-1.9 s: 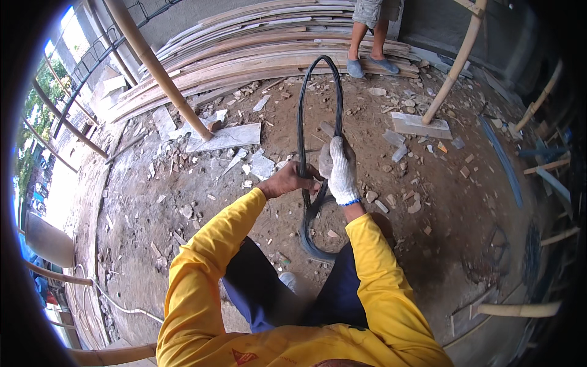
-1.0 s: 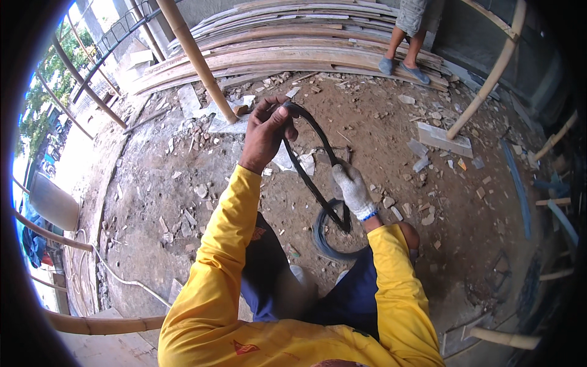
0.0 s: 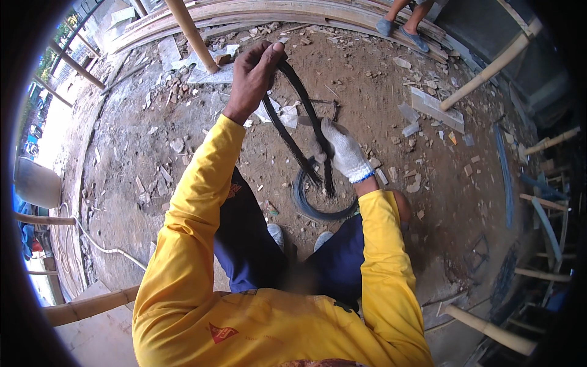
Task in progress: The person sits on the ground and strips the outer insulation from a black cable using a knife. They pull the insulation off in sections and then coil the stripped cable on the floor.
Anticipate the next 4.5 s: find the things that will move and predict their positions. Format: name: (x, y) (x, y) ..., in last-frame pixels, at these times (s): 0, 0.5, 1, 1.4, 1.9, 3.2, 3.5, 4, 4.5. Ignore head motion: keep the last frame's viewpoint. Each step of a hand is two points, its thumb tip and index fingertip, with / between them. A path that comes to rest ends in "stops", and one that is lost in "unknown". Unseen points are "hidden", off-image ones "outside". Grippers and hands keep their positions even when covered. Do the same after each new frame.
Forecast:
U-shaped bundle of black wire: (307, 106) (318, 111) (314, 115) (327, 131) (296, 110) (318, 94) (323, 102) (328, 110) (313, 110)
left hand: (277, 45)/(285, 57) (312, 66)/(307, 75) (316, 71)/(313, 78) (336, 101)/(327, 103) (272, 51)/(273, 61) (290, 48)/(294, 44) (298, 58)/(315, 54) (331, 91)/(333, 90) (313, 84)/(319, 81)
right hand: (324, 119)/(305, 123) (324, 118)/(309, 128) (330, 119)/(305, 129) (330, 119)/(315, 136) (316, 147)/(306, 156) (325, 111)/(309, 110) (336, 115)/(311, 116) (335, 114)/(311, 127) (320, 123)/(299, 137)

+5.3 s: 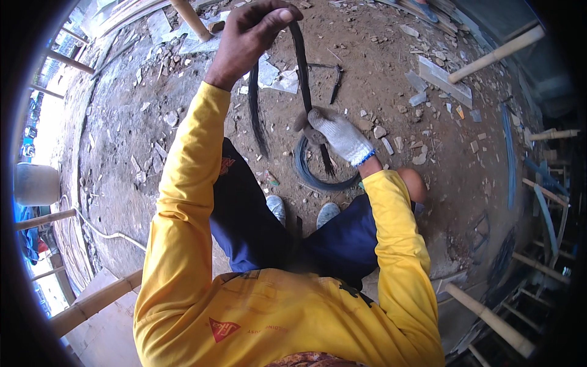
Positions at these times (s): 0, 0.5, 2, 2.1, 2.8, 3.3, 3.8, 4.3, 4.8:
U-shaped bundle of black wire: (303, 69) (297, 60) (400, 33) (401, 23) (408, 3) (334, 16) (328, 26) (334, 44) (342, 64)
left hand: (289, 12)/(291, 13) outside (317, 58)/(324, 64) (319, 54)/(325, 60) (329, 76)/(337, 55) outside outside outside (354, 35)/(348, 24)
right hand: (308, 112)/(295, 129) (313, 114)/(302, 128) (371, 82)/(366, 71) (371, 80)/(366, 69) (386, 83)/(381, 67) (359, 97)/(353, 85) (353, 98)/(346, 85) (327, 123)/(342, 73) (329, 104)/(337, 64)

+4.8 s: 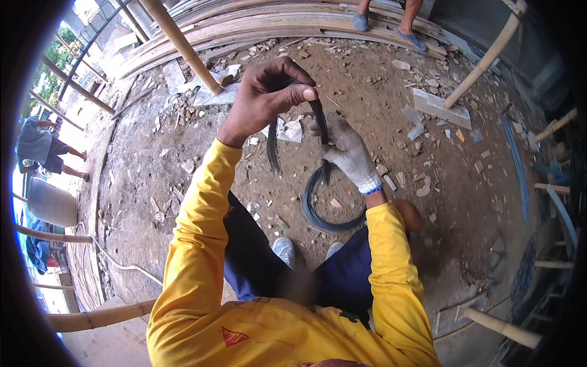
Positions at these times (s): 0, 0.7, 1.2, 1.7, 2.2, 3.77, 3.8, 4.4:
U-shaped bundle of black wire: (318, 115) (332, 134) (365, 129) (390, 136) (356, 154) (271, 206) stops
round coil of black wire: (336, 198) (336, 198) (336, 198) (336, 198) (336, 198) (338, 195) (338, 195) (362, 177)
left hand: (314, 92)/(312, 82) (344, 138)/(342, 118) (316, 161)/(317, 149) (322, 163)/(322, 157) (300, 196)/(304, 186) (266, 225)/(268, 225) stops
right hand: (316, 150)/(320, 114) (334, 134)/(333, 123) (390, 116)/(381, 121) (431, 122)/(410, 121) (399, 119)/(386, 114) (330, 227)/(330, 224) (331, 227)/(331, 224) (364, 205)/(362, 201)

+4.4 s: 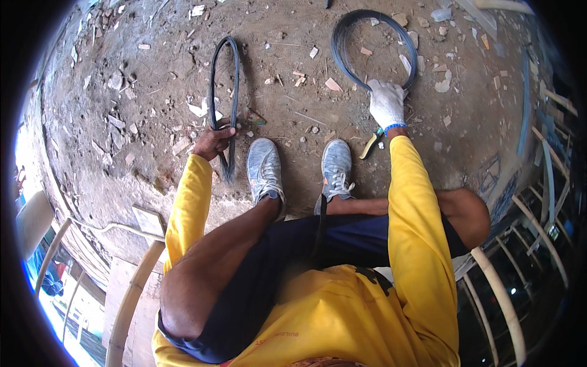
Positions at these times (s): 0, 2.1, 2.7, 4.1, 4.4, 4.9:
U-shaped bundle of black wire: (235, 99) (276, 129) (288, 111) (292, 96) stops
short thin tie wire: hidden hidden hidden (315, 117) (332, 125) (332, 130)
left hand: (233, 129)/(235, 122) (268, 135)/(268, 135) (246, 124)/(242, 122) (315, 139)/(318, 128) (324, 134)/(324, 130) (335, 124)/(344, 115)
right hand: (373, 92)/(371, 84) (196, 85)/(191, 84) (209, 16)/(207, 12) (337, 138)/(328, 122) (349, 139)/(341, 121) (337, 159)/(327, 149)

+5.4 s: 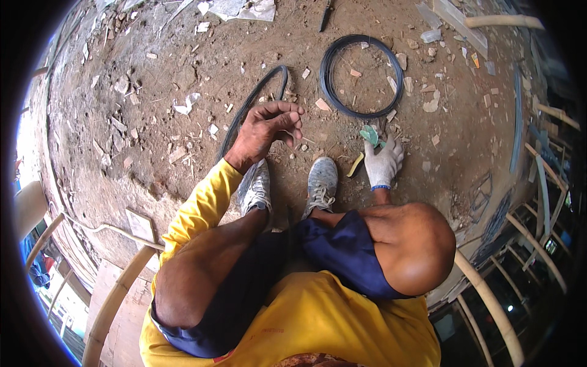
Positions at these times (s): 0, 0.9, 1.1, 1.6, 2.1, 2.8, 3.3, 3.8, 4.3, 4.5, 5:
U-shaped bundle of black wire: (261, 101) (261, 101) (261, 101) (270, 122) stops
short thin tie wire: (304, 138) (298, 138) (307, 142) hidden hidden (286, 134) (271, 159) (264, 155) hidden hidden hidden
left hand: (294, 115)/(300, 113) (293, 132)/(298, 132) (300, 139)/(305, 140) (269, 165)/(255, 150) (265, 159)/(263, 160) (252, 159)/(261, 157) (259, 162)/(263, 150) (260, 163)/(255, 144) (254, 166)/(258, 148) (255, 169)/(260, 154) (257, 164)/(259, 148)
right hand: (365, 145)/(389, 136) (387, 145)/(409, 130) (318, 143)/(312, 126) (325, 132)/(321, 134) (409, 80)/(406, 76) (297, 141)/(292, 144) (280, 154)/(273, 154) (275, 153)/(271, 151) (256, 161)/(259, 156) (256, 161)/(257, 158) (257, 169)/(254, 161)

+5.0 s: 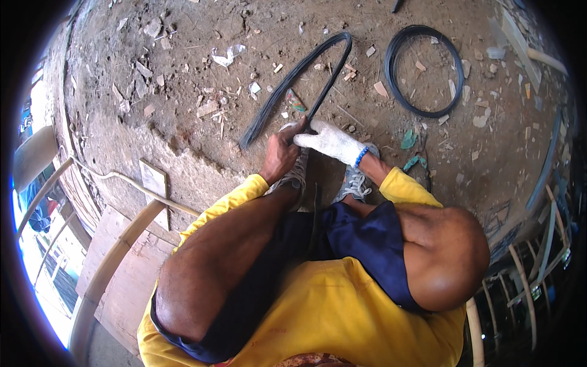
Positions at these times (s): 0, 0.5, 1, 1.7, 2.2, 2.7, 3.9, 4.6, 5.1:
cutters with green and yellow handles: (416, 162) (416, 162) (416, 162) (416, 162) (416, 162) (416, 162) (416, 162) (440, 167) (365, 160)
left hand: (300, 136)/(305, 119) (299, 130)/(300, 128) (302, 130)/(304, 131) (304, 129)/(303, 133) (304, 129)/(304, 135) (301, 129)/(302, 133) (307, 129)/(306, 134) (309, 123)/(306, 134) (309, 122)/(311, 133)
right hand: (298, 141)/(294, 131) (305, 137)/(301, 131) (310, 135)/(310, 133) (310, 133)/(311, 137) (312, 137)/(311, 133) (310, 131)/(312, 132) (373, 133)/(370, 128) (435, 172)/(452, 146) (378, 174)/(372, 170)

